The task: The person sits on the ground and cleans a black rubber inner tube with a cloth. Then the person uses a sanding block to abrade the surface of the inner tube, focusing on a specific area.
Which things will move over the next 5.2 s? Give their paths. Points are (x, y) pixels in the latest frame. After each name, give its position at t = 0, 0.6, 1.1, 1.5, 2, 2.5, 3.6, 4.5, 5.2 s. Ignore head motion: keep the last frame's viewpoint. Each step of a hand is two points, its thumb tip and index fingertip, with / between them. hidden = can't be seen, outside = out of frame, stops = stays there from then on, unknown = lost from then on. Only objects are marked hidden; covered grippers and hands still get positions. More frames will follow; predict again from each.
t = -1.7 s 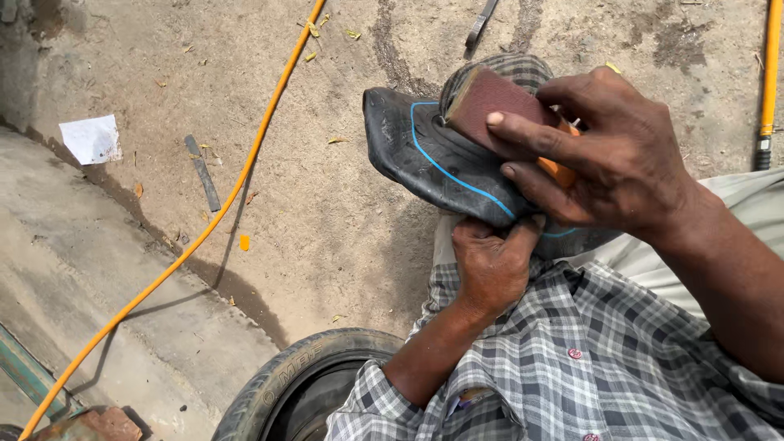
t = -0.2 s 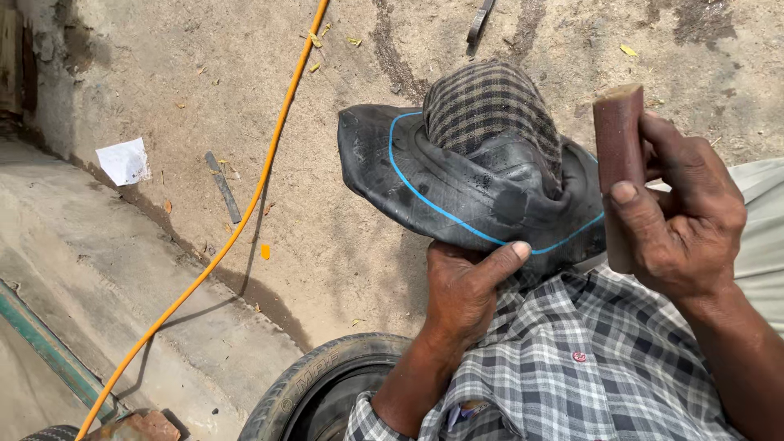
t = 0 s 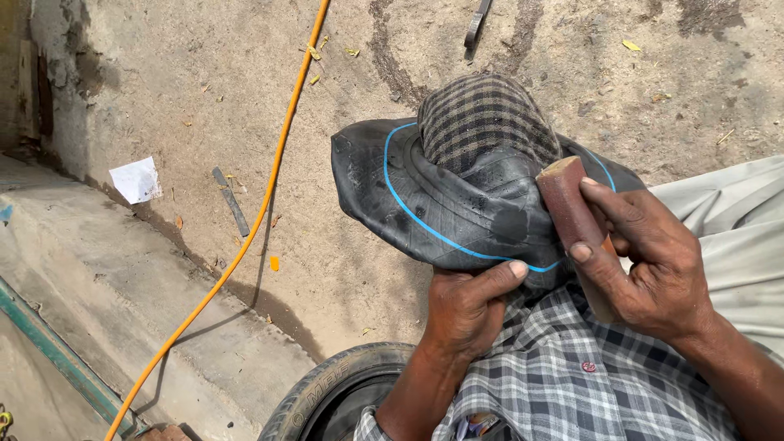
black inner tube with blue stripe: (472, 216) (480, 193) (474, 208) (472, 215) (481, 218) (477, 213) (462, 216) (430, 218) (449, 212)
reddish-brown sanding block: (581, 230) (585, 213) (613, 152) (615, 185) (576, 276) (576, 197) (546, 223) (452, 172) (533, 224)
left hand: (520, 267)/(512, 219) (538, 258)/(535, 223) (537, 244)/(540, 226) (535, 248)/(541, 234) (538, 259)/(545, 248) (542, 260)/(549, 253) (510, 260)/(515, 246) (497, 258)/(500, 243) (500, 254)/(504, 241)
right hand: (598, 242)/(610, 186) (592, 255)/(611, 197) (561, 214)/(596, 141) (572, 220)/(607, 154) (556, 274)/(583, 213) (570, 242)/(597, 187) (522, 255)/(509, 204) (495, 227)/(472, 191) (524, 246)/(508, 196)

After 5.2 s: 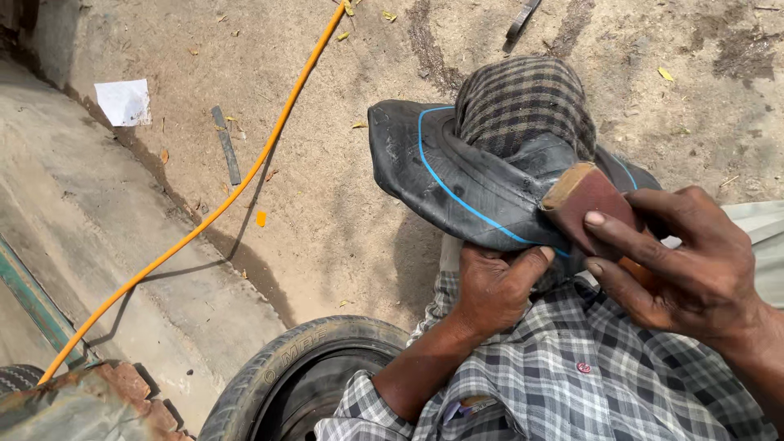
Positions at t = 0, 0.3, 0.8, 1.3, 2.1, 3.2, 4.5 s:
black inner tube with blue stripe: (496, 194) (507, 201) (508, 199) (496, 202) (504, 207) (517, 204) (529, 205)
reddish-brown sanding block: (595, 218) (653, 159) (606, 227) (583, 201) (589, 200) (622, 241) (620, 236)
left hand: (542, 245)/(549, 232) (542, 251)/(550, 237) (544, 257)/(553, 247) (542, 268)/(551, 246) (549, 275)/(559, 252) (544, 274)/(552, 253) (559, 270)/(563, 247)
right hand: (577, 239)/(577, 185) (601, 215)/(614, 158) (579, 245)/(586, 195) (574, 247)/(575, 203) (581, 244)/(585, 197) (569, 257)/(592, 196) (604, 290)/(621, 237)

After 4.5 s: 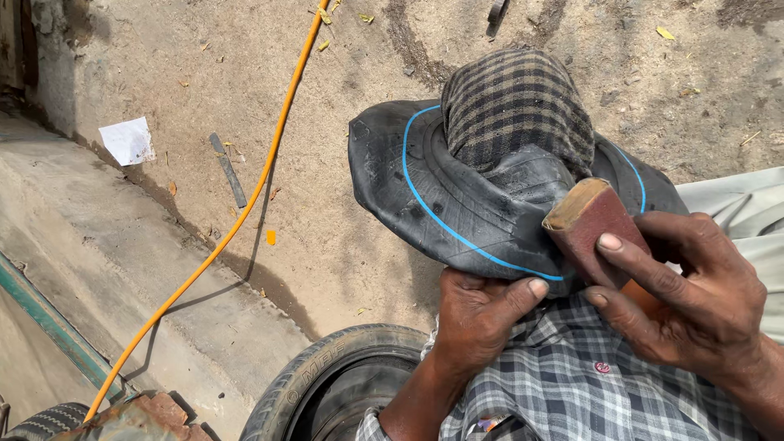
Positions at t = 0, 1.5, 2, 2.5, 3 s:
black inner tube with blue stripe: (502, 220) (471, 213) (479, 225) (479, 227) (462, 223)
reddish-brown sanding block: (603, 243) (538, 200) (590, 167) (575, 287) (548, 218)
left hand: (539, 288)/(541, 262) (541, 285)/(548, 296) (536, 283)/(540, 288) (531, 284)/(535, 291) (526, 279)/(530, 285)
right hand: (592, 299)/(602, 246) (549, 256)/(566, 212) (571, 252)/(595, 205) (543, 286)/(560, 238) (544, 256)/(556, 213)

